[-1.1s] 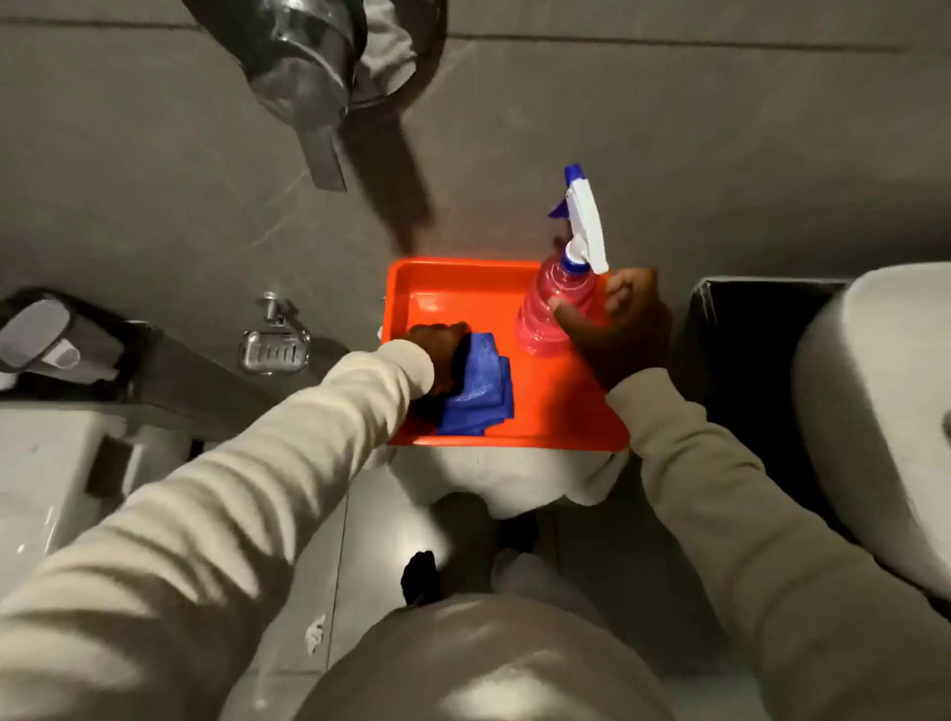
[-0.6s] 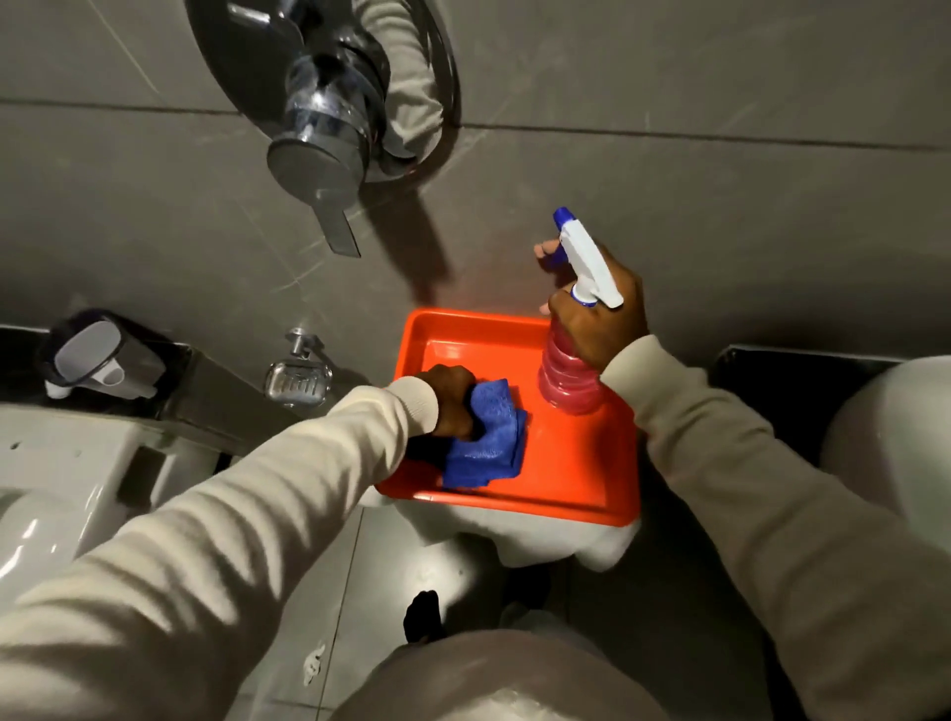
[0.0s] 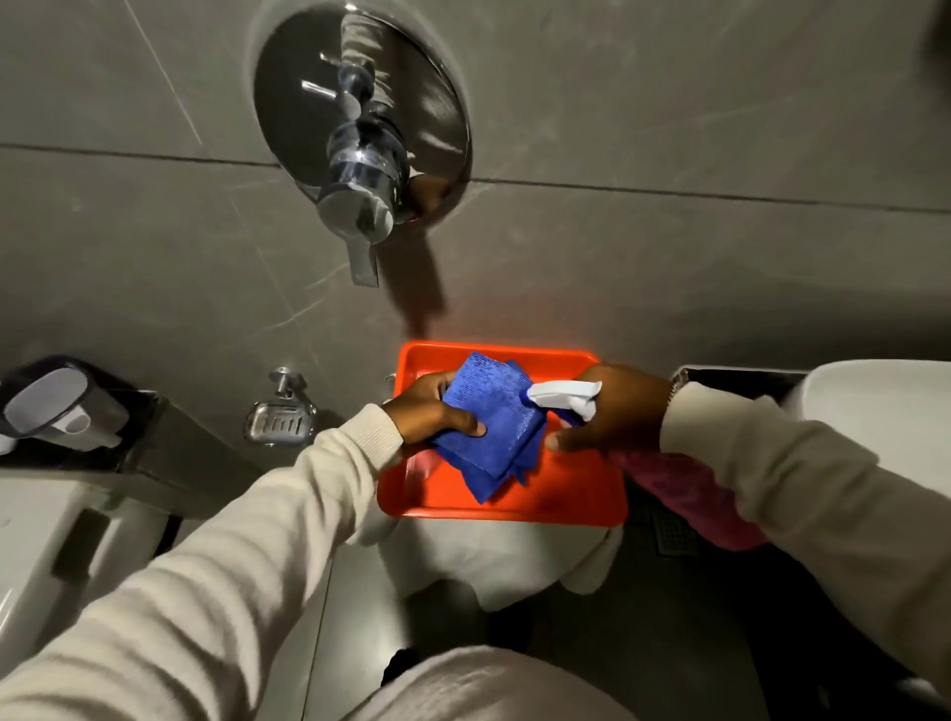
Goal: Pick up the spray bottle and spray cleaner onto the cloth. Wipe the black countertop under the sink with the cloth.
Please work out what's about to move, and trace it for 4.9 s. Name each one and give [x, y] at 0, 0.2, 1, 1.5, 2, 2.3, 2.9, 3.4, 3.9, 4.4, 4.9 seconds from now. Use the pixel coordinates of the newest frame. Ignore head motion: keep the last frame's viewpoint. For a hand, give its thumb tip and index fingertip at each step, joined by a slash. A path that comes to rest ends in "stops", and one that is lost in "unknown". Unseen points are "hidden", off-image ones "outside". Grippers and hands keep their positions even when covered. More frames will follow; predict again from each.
blue cloth: [492, 422] [484, 424] [466, 417] [462, 424] [680, 582] outside outside outside outside outside outside
pink spray bottle: [654, 458] [648, 461] [589, 386] [545, 361] stops
left hand: [480, 438]/[490, 402] [476, 443]/[484, 398] [455, 433]/[461, 394] [447, 444]/[454, 395] [667, 602]/[678, 532] [845, 702]/[860, 622] outside outside outside outside outside
right hand: [550, 439]/[524, 386] [538, 443]/[511, 389] [569, 342]/[552, 321] [525, 324]/[550, 297] [733, 578]/[695, 531] outside outside outside outside outside outside

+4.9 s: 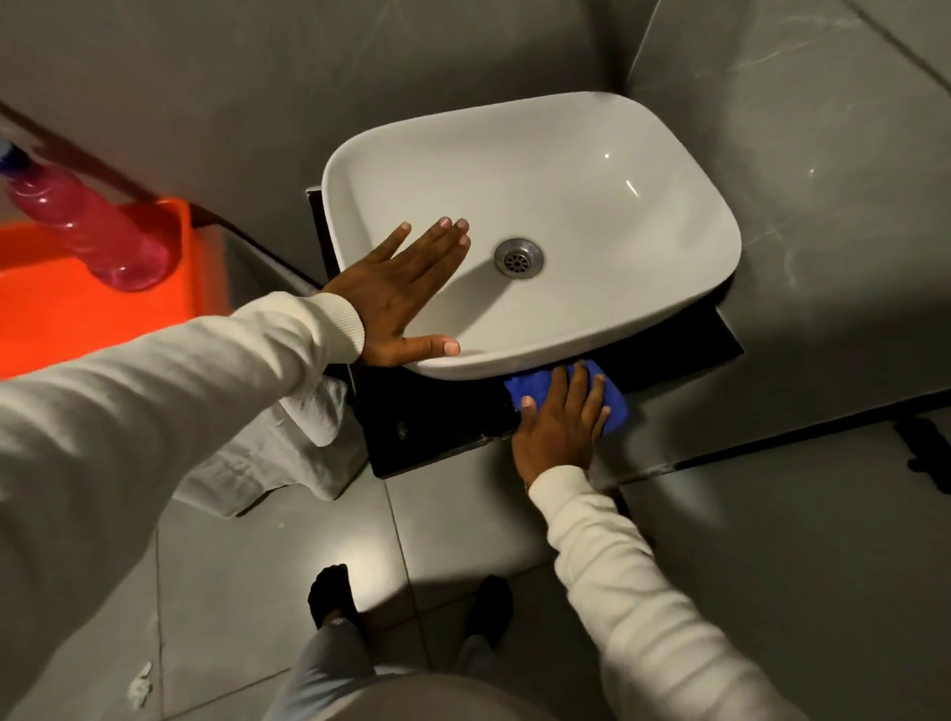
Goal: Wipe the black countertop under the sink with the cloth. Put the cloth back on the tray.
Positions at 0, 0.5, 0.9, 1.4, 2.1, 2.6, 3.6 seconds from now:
blue cloth: [566, 398] [444, 420] [435, 421] [390, 411] [369, 439] [365, 447] outside
left hand: [457, 343]/[463, 238] [426, 340]/[462, 242] [405, 309]/[437, 220] [395, 294]/[433, 214] [354, 294]/[317, 231] [329, 466]/[332, 448] outside
right hand: [528, 402]/[559, 370] [410, 429]/[446, 395] [406, 424]/[442, 388] [355, 423]/[380, 384] [342, 479]/[351, 412] [352, 486]/[406, 464] [19, 329]/[47, 302]

